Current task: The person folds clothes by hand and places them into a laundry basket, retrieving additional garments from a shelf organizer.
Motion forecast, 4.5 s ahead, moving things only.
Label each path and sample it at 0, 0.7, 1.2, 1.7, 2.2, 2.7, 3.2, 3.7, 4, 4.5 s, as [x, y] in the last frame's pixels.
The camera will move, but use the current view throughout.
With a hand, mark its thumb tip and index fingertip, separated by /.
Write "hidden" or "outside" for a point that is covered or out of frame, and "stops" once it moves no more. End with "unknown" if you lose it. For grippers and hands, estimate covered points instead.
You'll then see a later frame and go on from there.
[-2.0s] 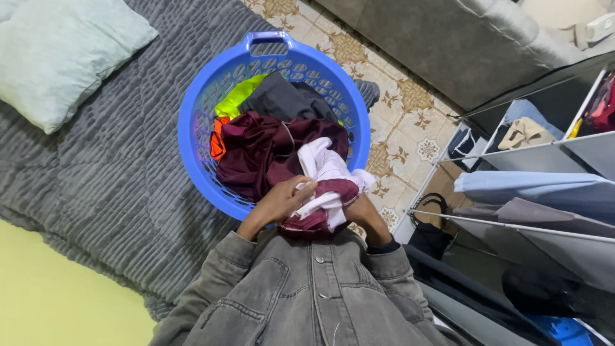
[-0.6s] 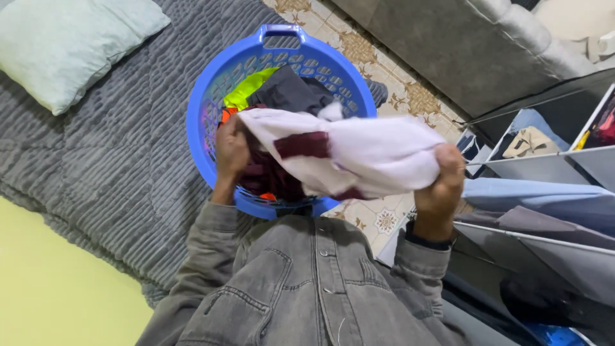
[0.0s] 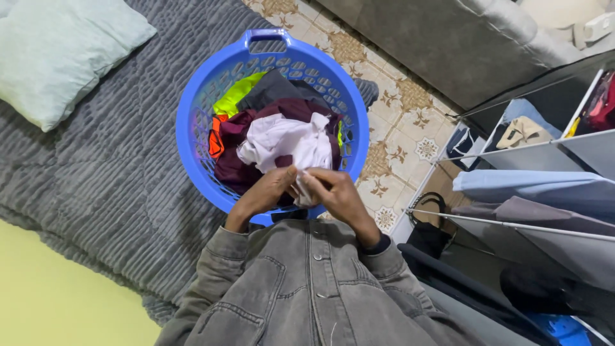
maroon garment with white lining: [281, 149] [275, 151] [285, 154] [292, 159] [292, 160] [286, 152] [278, 156] [272, 156] [276, 156] [280, 157]
left hand: [296, 170]/[306, 182] [296, 166]/[291, 183] [341, 202]/[328, 206] [319, 185]/[312, 162] [288, 175]/[290, 174] [280, 156]/[271, 150] [325, 172]/[323, 180] [312, 165]/[311, 170] [333, 188]/[319, 189] [308, 195]/[310, 175]
right hand: [307, 178]/[306, 175] [325, 183]/[320, 177] [329, 187]/[331, 168] [328, 180]/[323, 171] [358, 156]/[348, 159] [380, 151]/[371, 150] [326, 181]/[318, 178] [329, 184]/[325, 178] [326, 191]/[326, 186] [350, 175]/[351, 176]

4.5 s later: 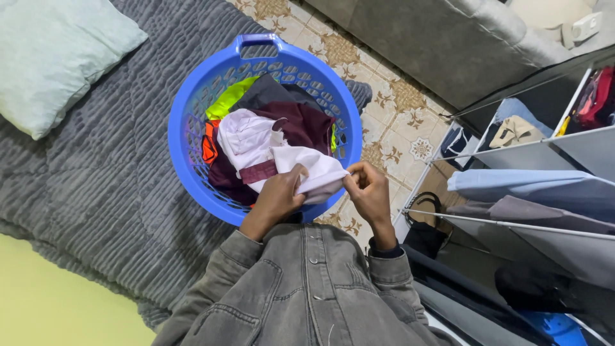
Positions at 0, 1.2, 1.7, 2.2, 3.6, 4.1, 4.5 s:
maroon garment with white lining: [275, 154] [278, 157] [282, 159] [296, 144] [274, 149] stops
left hand: [303, 193]/[305, 173] [339, 199]/[344, 191] [279, 163]/[300, 177] [221, 131]/[243, 126] [320, 197]/[318, 195] [328, 206]/[321, 203] [329, 207]/[324, 203]
right hand: [345, 173]/[347, 174] [331, 179]/[328, 178] [311, 193]/[313, 194] [438, 162]/[432, 170] [322, 187]/[318, 179] [330, 177]/[325, 164] [327, 183]/[317, 172]

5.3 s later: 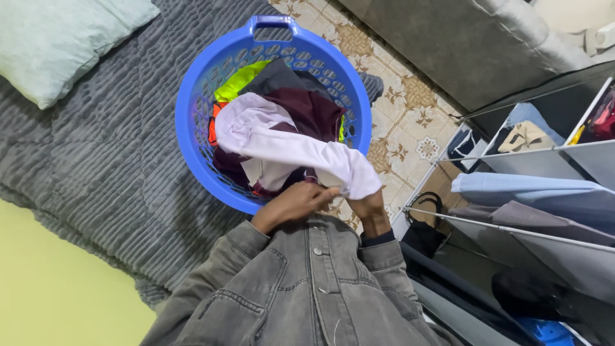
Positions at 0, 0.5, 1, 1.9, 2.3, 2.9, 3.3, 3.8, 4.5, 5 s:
maroon garment with white lining: [286, 146] [292, 145] [273, 138] [279, 148] [285, 149] [315, 148] [325, 134] [305, 149] [289, 126] [282, 133]
left hand: [334, 191]/[330, 201] [278, 139]/[294, 132] [188, 124]/[213, 108] [309, 172]/[316, 166] [253, 138]/[248, 122] [290, 184]/[310, 169] [243, 155]/[253, 139] [297, 151]/[302, 146] [222, 127]/[232, 113] [280, 166]/[281, 155]
right hand: [359, 167]/[342, 152] [341, 172]/[327, 156] [413, 158]/[413, 156] [333, 178]/[327, 169] [316, 186]/[310, 176] [402, 142]/[392, 133] [400, 152]/[395, 131] [363, 162]/[347, 154] [371, 140]/[364, 124] [341, 157]/[350, 144]

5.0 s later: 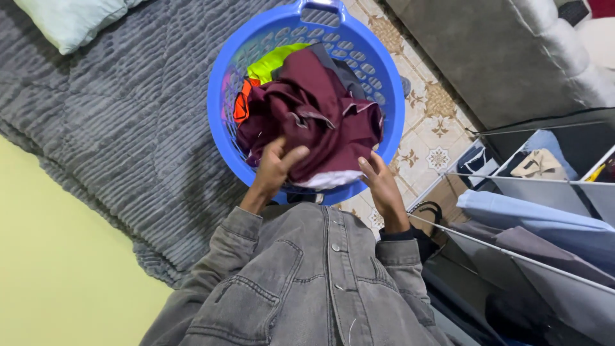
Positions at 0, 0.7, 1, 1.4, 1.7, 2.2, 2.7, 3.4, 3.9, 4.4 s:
maroon garment with white lining: [312, 120] [317, 142] [323, 138] [334, 140] [323, 137] [313, 137] [310, 138] [345, 142] [322, 127] [321, 131]
left hand: [305, 152]/[308, 142] [326, 162]/[326, 166] [327, 140]/[330, 154] [302, 123]/[292, 149] [322, 138]/[304, 157] [337, 165]/[316, 173] [344, 177]/[324, 185] [289, 100]/[284, 130] [337, 160]/[318, 160] [327, 174]/[320, 165]
right hand: [362, 161]/[372, 151] [376, 161]/[369, 154] [371, 159]/[360, 160] [425, 148]/[412, 150] [406, 155]/[404, 151] [324, 175]/[324, 165] [324, 175]/[323, 167] [443, 167]/[441, 161] [324, 174]/[324, 166] [331, 177]/[327, 167]

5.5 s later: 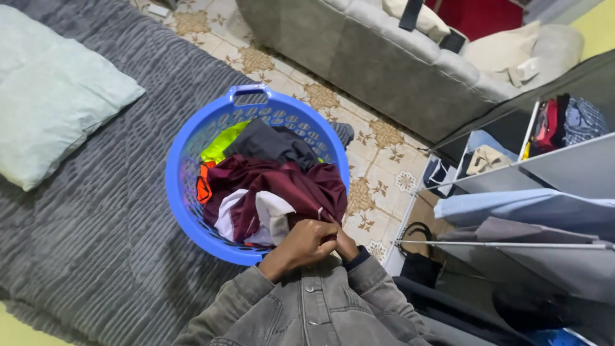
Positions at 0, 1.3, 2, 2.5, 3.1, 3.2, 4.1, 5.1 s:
maroon garment with white lining: [276, 200] [271, 200] [263, 205] [269, 202] [271, 207] [276, 209] [286, 195] [269, 195]
left hand: [334, 242]/[332, 236] [290, 197]/[294, 207] [289, 216]/[280, 230] [309, 228]/[299, 236] [324, 239]/[319, 248] [309, 222]/[309, 242] [263, 193]/[279, 198] [295, 222]/[290, 213]
right hand: [322, 224]/[317, 211] [338, 198]/[334, 206] [343, 205]/[340, 216] [307, 226]/[304, 223] [317, 233]/[313, 226] [328, 228]/[323, 222] [383, 192]/[370, 196] [321, 213]/[326, 194]

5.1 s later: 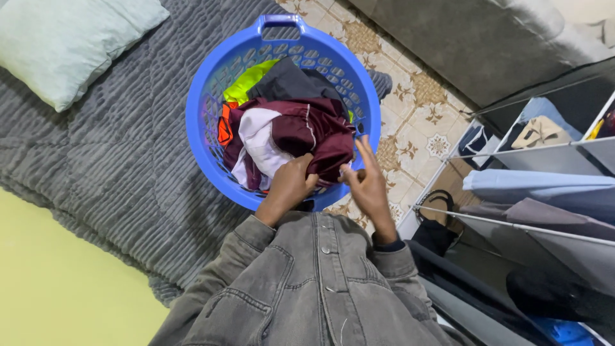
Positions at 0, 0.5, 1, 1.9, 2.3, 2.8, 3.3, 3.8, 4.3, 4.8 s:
maroon garment with white lining: [290, 142] [288, 143] [290, 146] [286, 147] [290, 147] [292, 150] [300, 153] [310, 128] [282, 139] [291, 139]
left hand: [316, 172]/[312, 163] [325, 156]/[329, 158] [336, 174]/[332, 178] [327, 167]/[317, 173] [345, 188]/[333, 194] [350, 193]/[338, 209] [289, 143]/[305, 144] [217, 112]/[250, 105] [306, 133]/[332, 149] [333, 148]/[349, 159]
right hand: [345, 166]/[353, 145] [352, 161]/[345, 161] [352, 164]/[347, 178] [358, 169]/[351, 170] [332, 183]/[326, 179] [336, 184]/[339, 166] [331, 201]/[334, 177] [443, 148]/[441, 157] [324, 173]/[321, 168] [354, 160]/[349, 152]

